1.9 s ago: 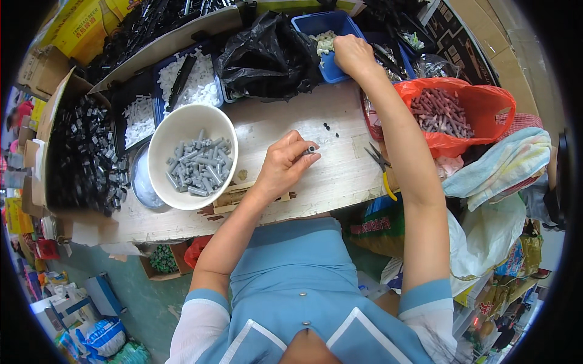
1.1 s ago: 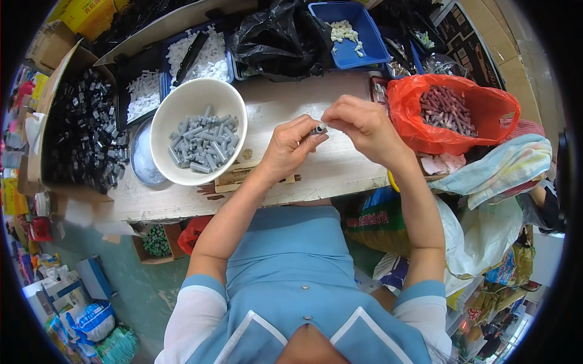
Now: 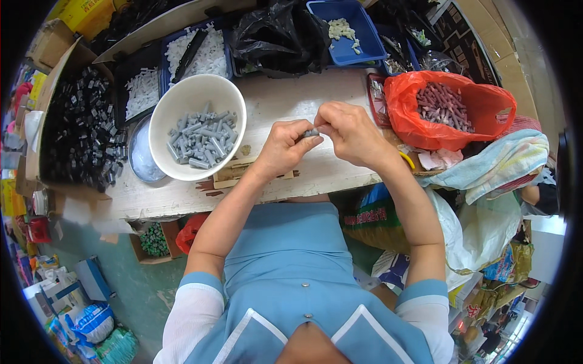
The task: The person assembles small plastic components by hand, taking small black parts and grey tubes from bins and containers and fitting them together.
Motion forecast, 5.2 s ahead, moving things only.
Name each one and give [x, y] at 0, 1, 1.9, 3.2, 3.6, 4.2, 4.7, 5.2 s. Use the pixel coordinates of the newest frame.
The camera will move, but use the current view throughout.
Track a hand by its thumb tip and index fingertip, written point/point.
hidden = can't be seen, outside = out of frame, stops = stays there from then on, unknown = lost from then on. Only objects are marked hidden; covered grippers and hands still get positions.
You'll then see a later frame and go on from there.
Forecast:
grey plastic tube: hidden hidden [320, 124] [311, 119] [311, 122] [309, 121] [310, 125] [308, 131]
small black ring: [342, 118] [342, 118] hidden [313, 120] [314, 125] [314, 122] hidden hidden
left hand: [320, 140]/[314, 139] [224, 116]/[222, 111] [315, 124]/[315, 119] [321, 128]/[323, 120] [321, 130]/[322, 124] [321, 130]/[321, 120] [323, 134]/[318, 123] [321, 138]/[320, 128]
right hand: [325, 126]/[326, 122] [376, 116]/[374, 114] [337, 125]/[334, 126] [349, 86]/[347, 80] [352, 41]/[350, 42] [336, 105]/[333, 99] [326, 117]/[320, 107] [321, 123]/[316, 117]

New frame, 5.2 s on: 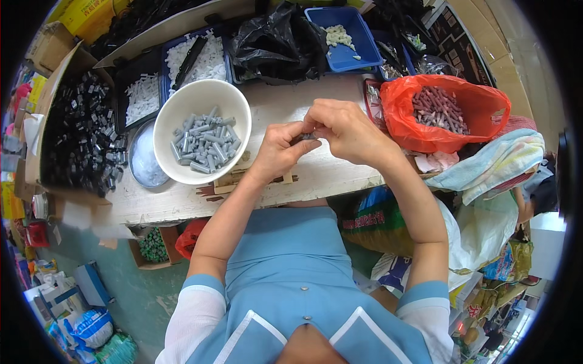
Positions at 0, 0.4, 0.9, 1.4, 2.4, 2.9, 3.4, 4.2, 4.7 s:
grey plastic tube: hidden hidden hidden hidden hidden [244, 111] [314, 142] [314, 132] [310, 134]
small black ring: [332, 116] [332, 116] [332, 116] [332, 116] [332, 116] [332, 116] [329, 120] [321, 128] hidden
left hand: [320, 144]/[318, 133] [318, 142]/[316, 132] [316, 136]/[312, 127] [319, 145]/[316, 137] [214, 119]/[210, 114] [241, 121]/[239, 114] [310, 146]/[303, 142] [320, 138]/[319, 131] [318, 140]/[315, 133]
right hand: [319, 129]/[314, 122] [324, 129]/[323, 121] [320, 130]/[321, 124] [319, 135]/[319, 129] [468, 101]/[470, 93] [339, 118]/[338, 113] [325, 122]/[325, 121] [330, 130]/[330, 127] [330, 141]/[328, 137]

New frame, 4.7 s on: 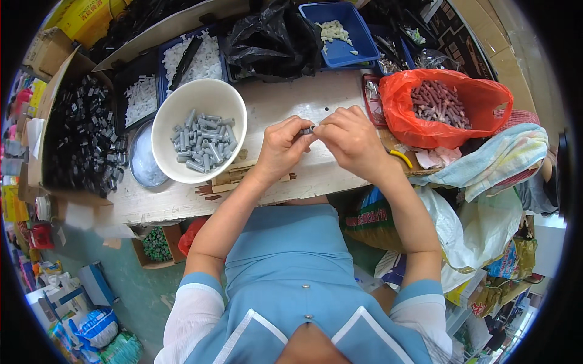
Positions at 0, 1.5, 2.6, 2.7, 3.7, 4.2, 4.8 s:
grey plastic tube: [306, 131] [305, 130] [307, 131] [306, 131] [303, 134] [455, 94] hidden
left hand: [315, 137]/[312, 130] [316, 136]/[316, 130] [318, 138]/[315, 128] [318, 139]/[314, 128] [314, 143]/[311, 134] [257, 146]/[252, 134] [220, 113]/[220, 107]
right hand: [326, 137]/[325, 133] [348, 56]/[344, 52] [324, 124]/[321, 118] [324, 123]/[323, 117] [317, 127]/[320, 122] [462, 96]/[465, 92] [359, 106]/[360, 104]

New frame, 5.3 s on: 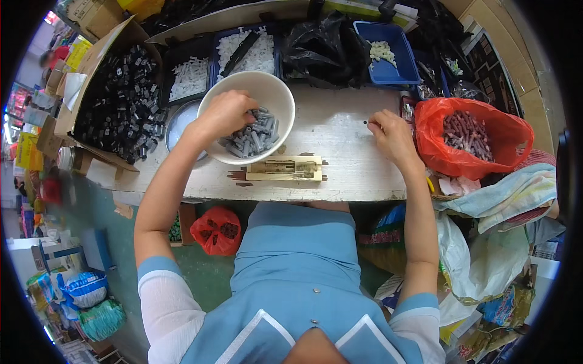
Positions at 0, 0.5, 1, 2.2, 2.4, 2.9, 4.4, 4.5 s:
grey plastic tube: hidden [269, 109] [303, 119] [349, 146] [347, 138] stops
small black ring: [365, 122] [365, 122] hidden [354, 145] [353, 141] [350, 134] hidden hidden
left hand: [254, 117]/[256, 108] [267, 118]/[261, 114] [301, 125]/[299, 120] [353, 151]/[355, 143] [355, 145]/[354, 138] [354, 143]/[353, 135] [358, 147]/[357, 137] [358, 147]/[357, 138]
right hand: [375, 125]/[374, 124] [380, 120]/[379, 119] [372, 121]/[370, 119] [361, 147]/[362, 145] [362, 143]/[362, 137] [380, 57]/[378, 57] [364, 135]/[362, 130] [363, 135]/[362, 130]

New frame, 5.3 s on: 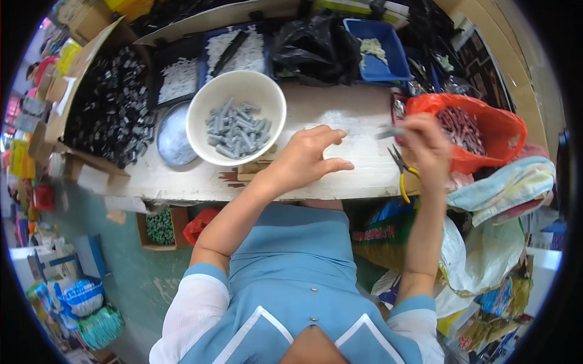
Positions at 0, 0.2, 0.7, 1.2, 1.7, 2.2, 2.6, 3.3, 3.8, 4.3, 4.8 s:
grey plastic tube: [390, 133] [480, 127] hidden hidden hidden hidden hidden hidden hidden hidden hidden
grey plastic tube: hidden hidden hidden [339, 143] [332, 137] [328, 135] [319, 129] [327, 128] [330, 133] stops
small black ring: hidden hidden hidden hidden hidden hidden hidden [365, 134] [364, 133] [337, 136] [335, 133]
black plastic bag: [316, 50] [316, 50] [316, 50] [316, 50] [302, 49] [307, 52] [313, 48] stops
left hand: [344, 162]/[340, 138] [263, 116]/[258, 105] [235, 97]/[233, 96] [339, 147]/[338, 143] [337, 143]/[336, 135] [339, 141]/[336, 134] [332, 133]/[328, 131] [333, 136]/[331, 130] [335, 141]/[333, 133] stops
right hand: [407, 132]/[405, 126] [487, 132]/[489, 122] [417, 123]/[418, 118] [385, 84]/[386, 81] [319, 44]/[317, 43] [310, 37]/[308, 37] [345, 60]/[346, 61] [380, 133]/[379, 131] [371, 135]/[370, 134] [344, 138]/[345, 137] [368, 98]/[364, 95]

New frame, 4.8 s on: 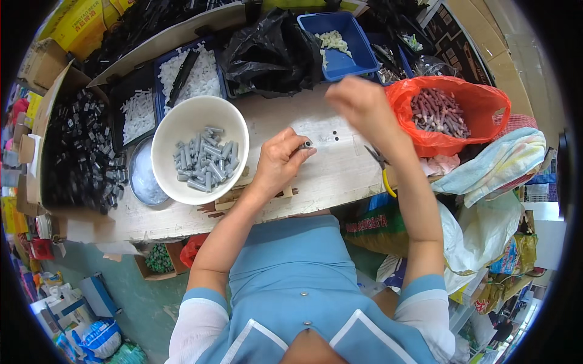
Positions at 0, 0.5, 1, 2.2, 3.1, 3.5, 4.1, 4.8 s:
grey plastic tube: [305, 145] [306, 147] [307, 144] [415, 111] hidden hidden hidden hidden
grey plastic tube: hidden hidden hidden hidden [206, 117] [311, 150] [317, 148] hidden
left hand: [311, 152]/[309, 145] [312, 153]/[310, 146] [314, 151]/[313, 145] [290, 171]/[282, 153] [210, 126]/[211, 117] [314, 158]/[311, 152] [318, 153]/[315, 142] [313, 152]/[311, 146]
right hand: [336, 101]/[332, 98] [334, 48]/[332, 46] [327, 125]/[323, 122] [429, 112]/[428, 107] [343, 137]/[341, 135] [339, 136]/[340, 134] [325, 147]/[325, 144] [319, 151]/[315, 144]

